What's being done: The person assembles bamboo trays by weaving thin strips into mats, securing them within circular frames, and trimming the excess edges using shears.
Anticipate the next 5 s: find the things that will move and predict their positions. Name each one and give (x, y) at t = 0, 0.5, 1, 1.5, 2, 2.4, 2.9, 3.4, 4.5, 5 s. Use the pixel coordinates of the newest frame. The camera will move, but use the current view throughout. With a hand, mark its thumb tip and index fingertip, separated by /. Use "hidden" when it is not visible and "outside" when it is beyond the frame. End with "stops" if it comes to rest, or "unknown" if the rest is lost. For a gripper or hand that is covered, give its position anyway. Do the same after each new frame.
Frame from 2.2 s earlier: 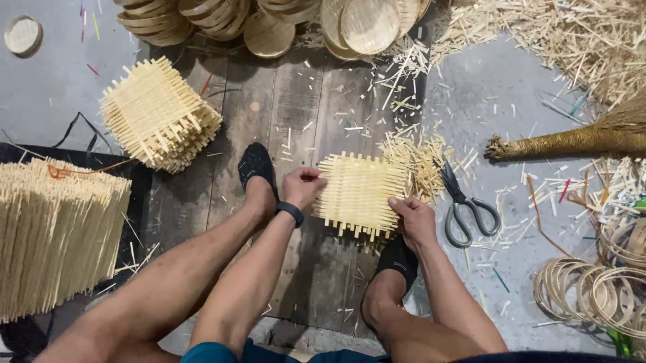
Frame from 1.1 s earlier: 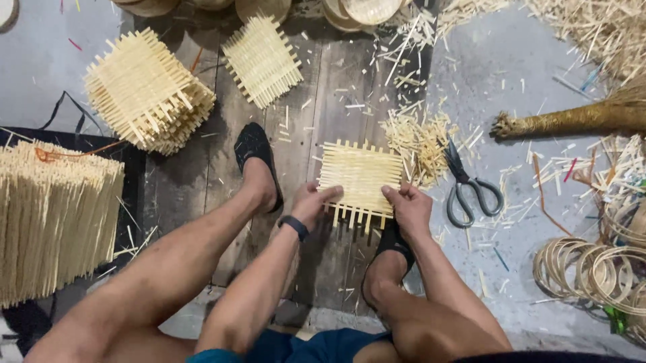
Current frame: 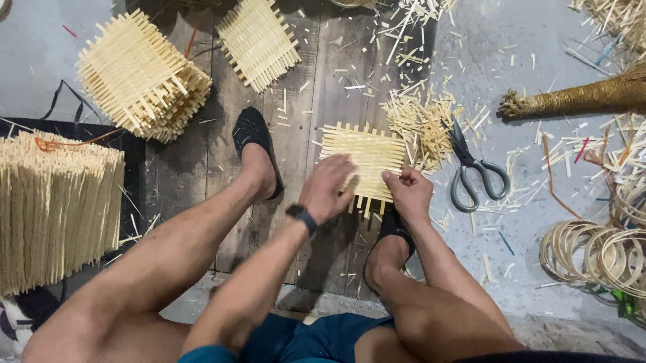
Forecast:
bunch of bamboo rings: (570, 251) (570, 251) (570, 251) (570, 251) (594, 261) (561, 250) (557, 248) (577, 249) (552, 229) (552, 229)
thin bamboo hoop strip: hidden hidden hidden hidden hidden hidden hidden hidden (398, 276) (412, 202)
left hand: (353, 199)/(358, 178) (350, 200)/(348, 196) (353, 199)/(349, 195) (356, 199)/(354, 197) (308, 186)/(300, 192) (309, 173)/(295, 172) (313, 163)/(298, 159) (494, 195)/(508, 162) (392, 168)/(392, 217) (361, 129)/(369, 148)
right hand: (387, 174)/(391, 178) (384, 178)/(389, 183) (386, 181)/(389, 184) (456, 203)/(453, 200) (589, 270)/(617, 271) (568, 268)/(569, 264) (562, 267)/(559, 265) (598, 226)/(580, 225) (392, 229)/(392, 216) (509, 161)/(468, 175)

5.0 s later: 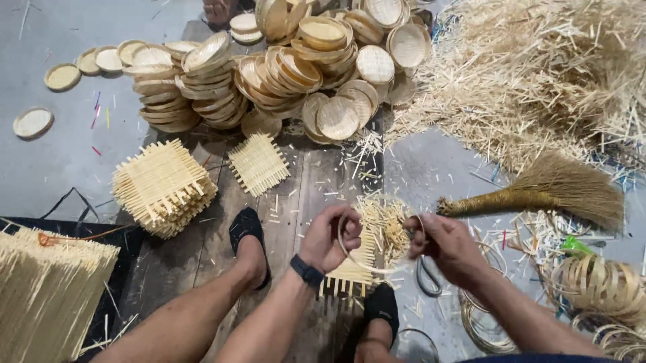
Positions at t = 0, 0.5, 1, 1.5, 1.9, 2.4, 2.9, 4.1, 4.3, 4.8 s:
thin bamboo hoop strip: (378, 247) (367, 230) (351, 225) (340, 253) (342, 250) (342, 247) (345, 249) stops
left hand: (340, 200)/(346, 211) (344, 196)/(337, 207) (320, 205)/(318, 211) (317, 250)/(312, 247) (318, 247)/(314, 243) (318, 239)/(314, 238) (323, 241)/(314, 236) (343, 218)/(338, 223) (344, 221)/(338, 225) (328, 227)/(325, 228)
right hand: (429, 213)/(410, 227) (391, 193)/(397, 218) (374, 226)/(375, 228) (363, 248)/(368, 243) (365, 246)/(369, 243) (365, 240)/(369, 237) (369, 243)/(372, 243) (361, 232)/(370, 242) (359, 229)/(367, 239) (333, 220)/(343, 222)

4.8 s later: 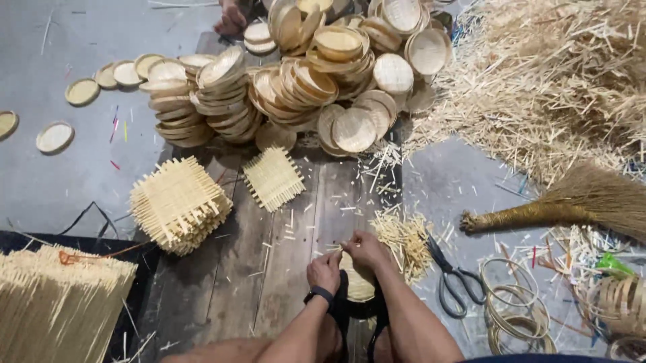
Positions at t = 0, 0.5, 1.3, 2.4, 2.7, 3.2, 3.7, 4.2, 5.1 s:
square woven bamboo mat: (357, 277) (356, 274) (392, 257) (378, 263) (375, 263) (380, 264) (386, 265) stops
thin bamboo hoop strip: (357, 274) (355, 270) (382, 252) (372, 266) (370, 265) (374, 267) stops
black metal shears: (452, 276) (452, 276) (452, 276) (421, 303) (430, 303) (416, 284) (417, 277) (422, 283) (423, 276)
round wooden mold with block handle: hidden hidden (380, 251) (372, 265) (370, 266) (375, 267) stops
thin dark metal ring: hidden hidden (455, 360) (461, 333) stops
left hand: (338, 251)/(335, 251) (337, 248)/(336, 251) (385, 282)/(384, 272) (377, 275)/(366, 251) (380, 272)/(362, 250) (390, 273)/(364, 252) (388, 280)/(377, 251) (377, 286)/(382, 252) (393, 279)/(366, 249)
right hand: (343, 243)/(354, 245) (345, 239)/(355, 241) (438, 360)/(452, 351) (406, 299)/(411, 306) (415, 317)/(429, 323) (416, 303)/(436, 296) (424, 292)/(437, 284) (432, 292)/(440, 285) (430, 288)/(437, 282)

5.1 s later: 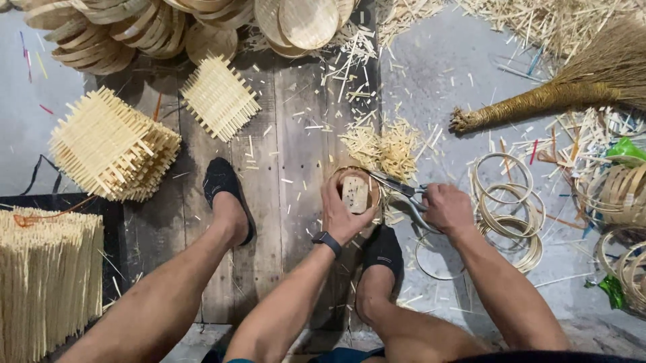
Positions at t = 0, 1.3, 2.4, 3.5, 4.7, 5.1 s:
square woven bamboo mat: (353, 194) (357, 196) (363, 207) (358, 198) (345, 203) outside
thin bamboo hoop strip: (353, 193) (357, 195) (363, 205) (358, 198) (345, 203) outside
black metal shears: (410, 194) (422, 195) stops
round wooden mold with block handle: (354, 194) (357, 196) (361, 214) (356, 197) (381, 211) (390, 214)
left hand: (372, 203)/(340, 173) (370, 217)/(372, 188) (358, 186)/(356, 180) (342, 213)/(348, 208) (333, 188)/(333, 183) (268, 74)/(275, 75)
right hand: (421, 202)/(431, 195) (423, 207)/(438, 200) (382, 199)/(384, 198) (376, 208)/(376, 212) (384, 213)/(390, 209) (398, 215)/(396, 211)

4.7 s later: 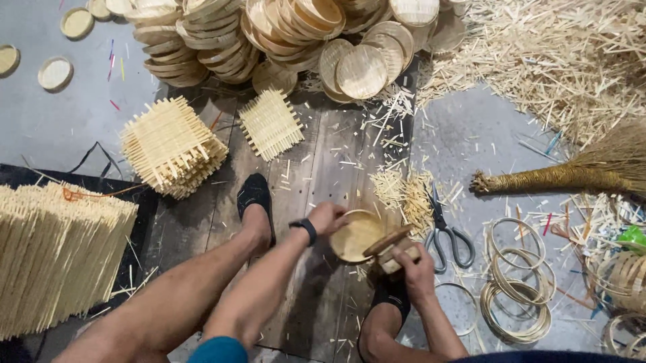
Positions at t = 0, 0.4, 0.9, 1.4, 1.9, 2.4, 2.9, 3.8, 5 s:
square woven bamboo mat: (356, 236) outside hidden hidden hidden hidden hidden hidden hidden
square woven bamboo mat: (271, 124) (271, 124) (271, 124) (275, 127) (372, 230) (368, 243) (365, 239) (372, 237) (365, 239)
thin bamboo hoop strip: (356, 236) outside hidden hidden hidden hidden hidden hidden hidden
round wooden mold with block handle: (393, 248) (402, 252) (367, 249) (369, 247) hidden hidden hidden hidden hidden
left hand: (348, 220)/(348, 216) (321, 111)/(325, 113) (351, 229)/(344, 220) (268, 156)/(250, 155) (342, 248)/(346, 243) (339, 238)/(328, 230) (338, 236)/(333, 230) (364, 267)/(362, 267) (422, 222)/(424, 261)
right hand: (395, 251)/(400, 249) (409, 255)/(407, 251) (380, 254)/(379, 248) (384, 251)/(382, 254) (413, 234)/(395, 237) (388, 244)/(400, 231) (387, 249)/(400, 237) (404, 250)/(415, 242) (430, 275)/(429, 261)

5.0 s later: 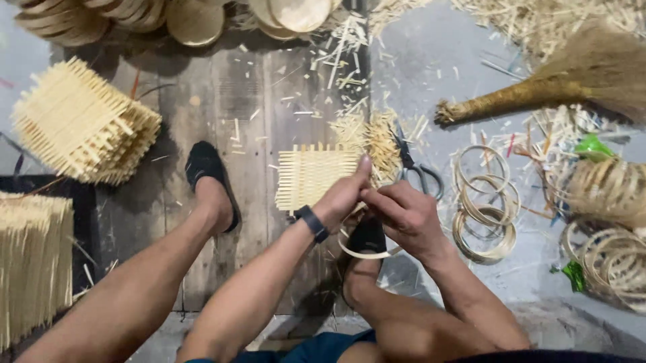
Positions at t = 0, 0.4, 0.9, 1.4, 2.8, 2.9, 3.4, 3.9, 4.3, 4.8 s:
thin bamboo hoop strip: (367, 232) (361, 241) (364, 177) (346, 208) (315, 192) (316, 191) (315, 190) (318, 187) (321, 180) (325, 183)
left hand: (362, 158)/(369, 197) (334, 154)/(354, 198) (309, 158)/(335, 178) (312, 159)/(314, 175) (286, 190)/(284, 186) (287, 188)/(284, 185) (287, 191)/(282, 185) (311, 164)/(311, 154) (307, 151)/(310, 149) (318, 155)/(315, 160)
right hand: (373, 209)/(370, 195) (361, 210)/(355, 200) (363, 209)/(363, 209) (380, 157)/(367, 180) (341, 186)/(345, 182) (343, 188)/(346, 184) (341, 188)/(348, 184) (314, 206)/(317, 223) (314, 205)/(317, 213) (334, 159)/(341, 164)

